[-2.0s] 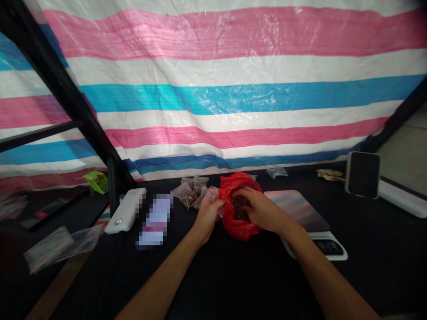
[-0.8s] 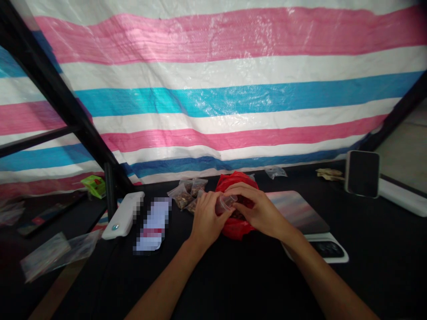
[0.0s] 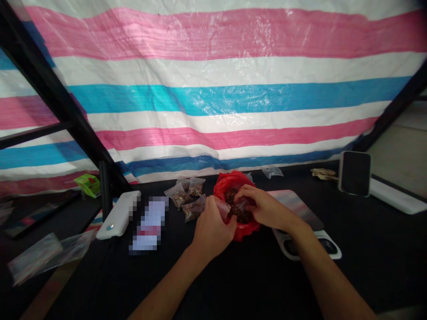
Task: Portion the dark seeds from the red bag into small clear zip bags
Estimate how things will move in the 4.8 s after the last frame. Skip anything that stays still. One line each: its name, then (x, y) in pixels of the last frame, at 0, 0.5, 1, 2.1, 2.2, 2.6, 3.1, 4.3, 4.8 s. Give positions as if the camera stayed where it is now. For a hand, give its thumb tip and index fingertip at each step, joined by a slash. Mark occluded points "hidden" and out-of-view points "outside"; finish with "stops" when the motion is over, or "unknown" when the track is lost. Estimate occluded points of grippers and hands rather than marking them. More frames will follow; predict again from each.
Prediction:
small clear zip bag: (221, 209) (210, 202) (206, 198) (216, 204) (214, 203) (208, 205) (208, 204) (217, 206) (206, 200)
small clear plastic scoop cup: (240, 206) (235, 204) (236, 201) (241, 190) (240, 192) (234, 199) (232, 205) (223, 202) (238, 196)
left hand: (230, 214)/(222, 205) (226, 213)/(215, 197) (224, 198)/(212, 194) (224, 200)/(218, 201) (226, 202)/(218, 202) (219, 205)/(218, 198) (219, 203)/(217, 197) (230, 207)/(224, 200) (214, 195)/(211, 201)
right hand: (254, 209)/(235, 204) (243, 209)/(228, 201) (241, 207)/(229, 197) (247, 196)/(234, 189) (246, 196)/(233, 190) (242, 199)/(228, 195) (237, 209)/(225, 201) (225, 206)/(215, 202) (245, 198)/(235, 196)

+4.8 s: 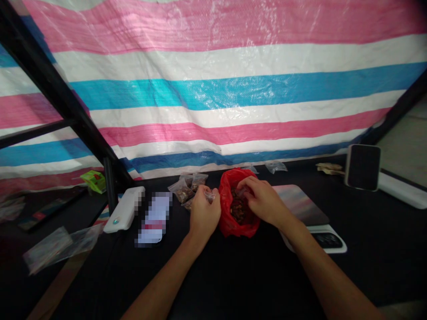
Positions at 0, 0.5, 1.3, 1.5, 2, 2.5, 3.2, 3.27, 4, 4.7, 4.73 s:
small clear zip bag: (209, 196) (210, 196) (212, 198) (213, 199) (211, 197) (212, 194) (222, 200) (221, 200) (226, 203) (217, 198) (217, 198)
small clear plastic scoop cup: (242, 192) (241, 196) (243, 196) (244, 197) (236, 195) (237, 192) (228, 194) (227, 194) (230, 198) (242, 181) (243, 182)
right hand: (249, 194)/(239, 192) (252, 198)/(239, 191) (253, 199)/(243, 191) (253, 199)/(243, 190) (242, 201)/(234, 192) (242, 199)/(236, 191) (235, 196)/(225, 194) (234, 196)/(223, 192) (230, 200)/(227, 198) (244, 180)/(240, 178) (245, 180)/(241, 178)

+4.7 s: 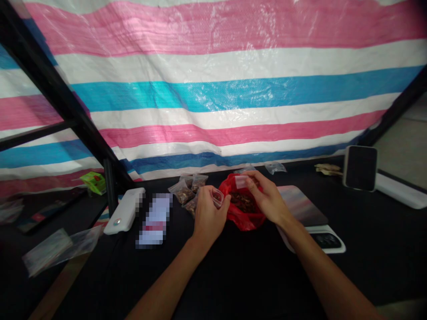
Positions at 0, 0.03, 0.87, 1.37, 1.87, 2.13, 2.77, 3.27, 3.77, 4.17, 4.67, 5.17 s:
small clear zip bag: (217, 198) (217, 198) (212, 199) (210, 199) (210, 199) (213, 196) (221, 202) (221, 202) (212, 198) (211, 197) (221, 209) (234, 217)
small clear plastic scoop cup: (242, 181) (243, 182) (237, 198) (236, 199) (240, 196) (243, 192) (226, 195) (226, 193) (239, 184) (244, 192) (254, 184) (244, 194)
left hand: (226, 196)/(219, 195) (226, 197)/(218, 195) (222, 203)/(218, 196) (221, 201)/(217, 195) (224, 198)/(218, 194) (221, 195)/(217, 195) (230, 200)/(223, 198) (230, 201)/(224, 197) (220, 193)/(213, 197) (220, 203)/(215, 197) (223, 201)/(220, 205) (235, 213)/(233, 213)
right hand: (244, 181)/(239, 178) (245, 181)/(240, 179) (242, 200)/(234, 196) (240, 203)/(232, 198) (245, 203)/(235, 195) (247, 196)/(237, 186) (235, 198)/(219, 189) (238, 196)/(222, 182) (246, 185)/(234, 179) (249, 189)/(241, 186) (251, 181)/(251, 176) (256, 197)/(241, 194)

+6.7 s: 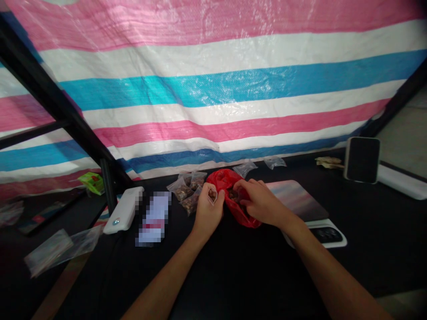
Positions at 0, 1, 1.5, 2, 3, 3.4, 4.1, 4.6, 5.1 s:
red plastic bag of seeds: (233, 197) (232, 200) (232, 200) (232, 200) (232, 200) (232, 200) (232, 200) (233, 205) (234, 208)
small clear zip bag: (211, 196) (218, 198) (206, 193) (216, 197) (287, 180) (294, 200) stops
small clear plastic scoop cup: (237, 193) (223, 190) (234, 190) hidden hidden (232, 216) stops
left hand: (224, 190)/(218, 195) (233, 195)/(226, 192) (216, 191)/(207, 185) (225, 202)/(220, 185) (243, 210)/(241, 222) (251, 221)/(248, 232) (232, 207)/(232, 210) (214, 190)/(213, 180) (215, 190)/(212, 181)
right hand: (245, 201)/(236, 194) (231, 193)/(220, 185) (241, 192)/(232, 186) (225, 203)/(222, 205) (280, 181)/(280, 174) (299, 205)/(301, 175) (307, 215)/(312, 194) (258, 191)/(257, 189) (266, 191)/(261, 189)

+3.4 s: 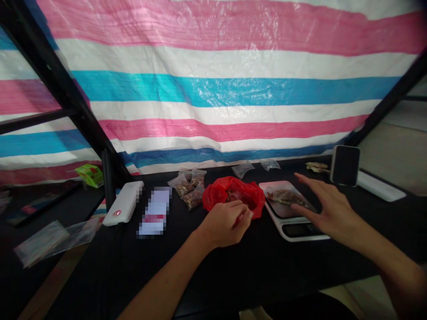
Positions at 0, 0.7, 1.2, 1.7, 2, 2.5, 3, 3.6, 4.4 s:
red plastic bag of seeds: (234, 197) (234, 197) (235, 199) (235, 202) (235, 203) (236, 207) (237, 206) (240, 214) (238, 214)
small clear zip bag: (283, 196) (283, 196) (283, 196) (283, 196) (283, 196) (283, 196) (283, 196) (283, 196) (258, 200)
left hand: (250, 214)/(246, 224) (231, 202)/(230, 206) (215, 186)/(214, 176) (216, 186)/(213, 178) (217, 188)/(213, 179) (214, 191)/(216, 186) (209, 188)/(210, 184) (216, 195)/(222, 185) (216, 197)/(224, 187)
right hand: (291, 202)/(294, 175) (298, 211)/(303, 193) (254, 189)/(253, 188) (262, 189)/(257, 188) (262, 191)/(258, 189) (258, 182)/(254, 183) (313, 212)/(312, 206) (302, 224)/(304, 203) (256, 204)/(243, 190)

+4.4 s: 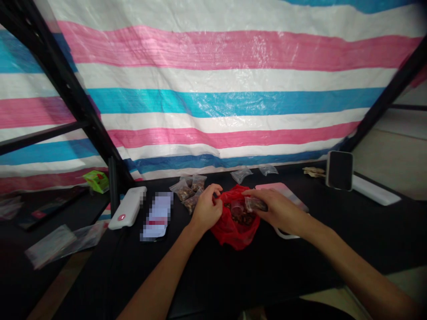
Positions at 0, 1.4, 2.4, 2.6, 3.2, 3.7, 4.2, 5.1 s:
small clear zip bag: (256, 204) (281, 196) (280, 195) (274, 191) (254, 201) (271, 189) (282, 198) hidden
left hand: (216, 201)/(223, 192) (215, 196)/(219, 190) (215, 195)/(221, 196) (215, 195)/(222, 196) (215, 196)/(222, 195) (214, 195)/(220, 194) (213, 194)/(220, 194) (211, 192)/(217, 192)
right hand: (254, 208)/(241, 195) (320, 194)/(321, 188) (281, 199)/(275, 182) (276, 194)/(264, 183) (258, 203)/(240, 188) (269, 191)/(256, 179) (307, 192)/(299, 179) (258, 196)/(255, 196)

